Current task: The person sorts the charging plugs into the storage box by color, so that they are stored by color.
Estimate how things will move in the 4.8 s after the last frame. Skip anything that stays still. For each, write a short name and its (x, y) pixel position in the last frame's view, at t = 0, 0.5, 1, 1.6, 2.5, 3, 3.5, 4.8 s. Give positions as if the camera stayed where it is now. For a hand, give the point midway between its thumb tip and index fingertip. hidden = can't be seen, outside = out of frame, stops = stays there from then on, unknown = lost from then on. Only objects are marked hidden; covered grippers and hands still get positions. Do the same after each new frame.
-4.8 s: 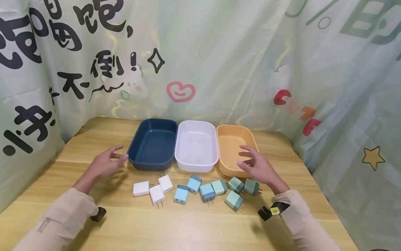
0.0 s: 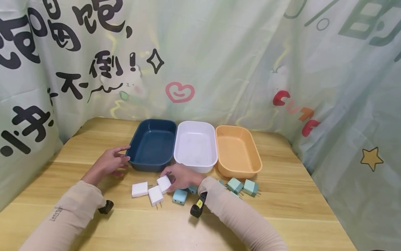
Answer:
white charging plug: (164, 183) (164, 183) (161, 182) (158, 176) (157, 164) (156, 158) (155, 153) (151, 147)
right hand: (167, 186) (167, 185) (165, 183) (162, 178) (160, 166) (159, 159) (158, 155) (154, 148)

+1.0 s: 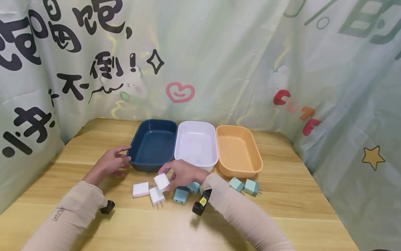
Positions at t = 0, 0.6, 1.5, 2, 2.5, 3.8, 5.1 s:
white charging plug: (162, 182) (159, 176) (158, 164) (156, 158) (155, 153) (151, 147) (152, 147)
right hand: (166, 184) (163, 178) (161, 166) (159, 160) (158, 155) (154, 148) (156, 149)

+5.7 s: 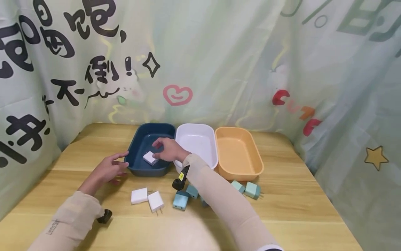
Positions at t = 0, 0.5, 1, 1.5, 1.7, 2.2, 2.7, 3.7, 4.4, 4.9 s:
white charging plug: (155, 202) (155, 202) (155, 202) (155, 202) (155, 202) (155, 202) (155, 202) (155, 200) (155, 196) (154, 191)
right hand: (155, 152) (156, 156) (161, 165) (161, 182) (161, 185) (160, 195) (160, 200) (160, 203) (160, 199) (158, 193)

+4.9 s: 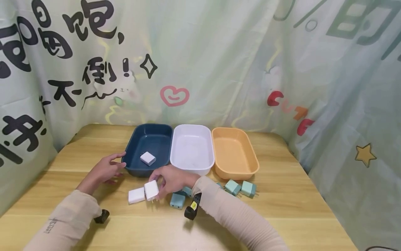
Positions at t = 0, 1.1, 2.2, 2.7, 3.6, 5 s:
white charging plug: (151, 190) (150, 173) (150, 162) (153, 158) (154, 152) (154, 146)
right hand: (156, 192) (154, 175) (154, 164) (156, 159) (158, 154) (158, 148)

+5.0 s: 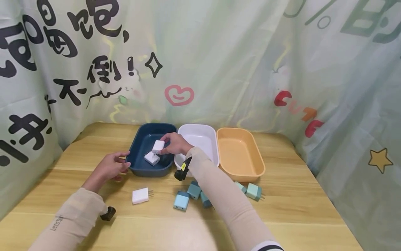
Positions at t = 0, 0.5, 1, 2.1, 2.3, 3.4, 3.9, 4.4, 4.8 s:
white charging plug: (159, 146) (159, 146) (165, 151) stops
right hand: (163, 148) (164, 147) (165, 147) (159, 168) (157, 173) (149, 194) (147, 200) stops

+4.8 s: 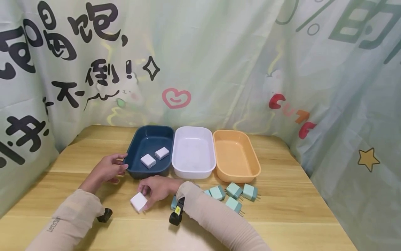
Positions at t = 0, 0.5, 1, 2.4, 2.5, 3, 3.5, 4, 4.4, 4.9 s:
white charging plug: (139, 202) (139, 200) (139, 195) (140, 171) (139, 168) (141, 160) (141, 159) (140, 159) stops
right hand: (144, 202) (144, 201) (144, 196) (145, 172) (144, 171) (146, 163) (145, 161) (144, 161) stops

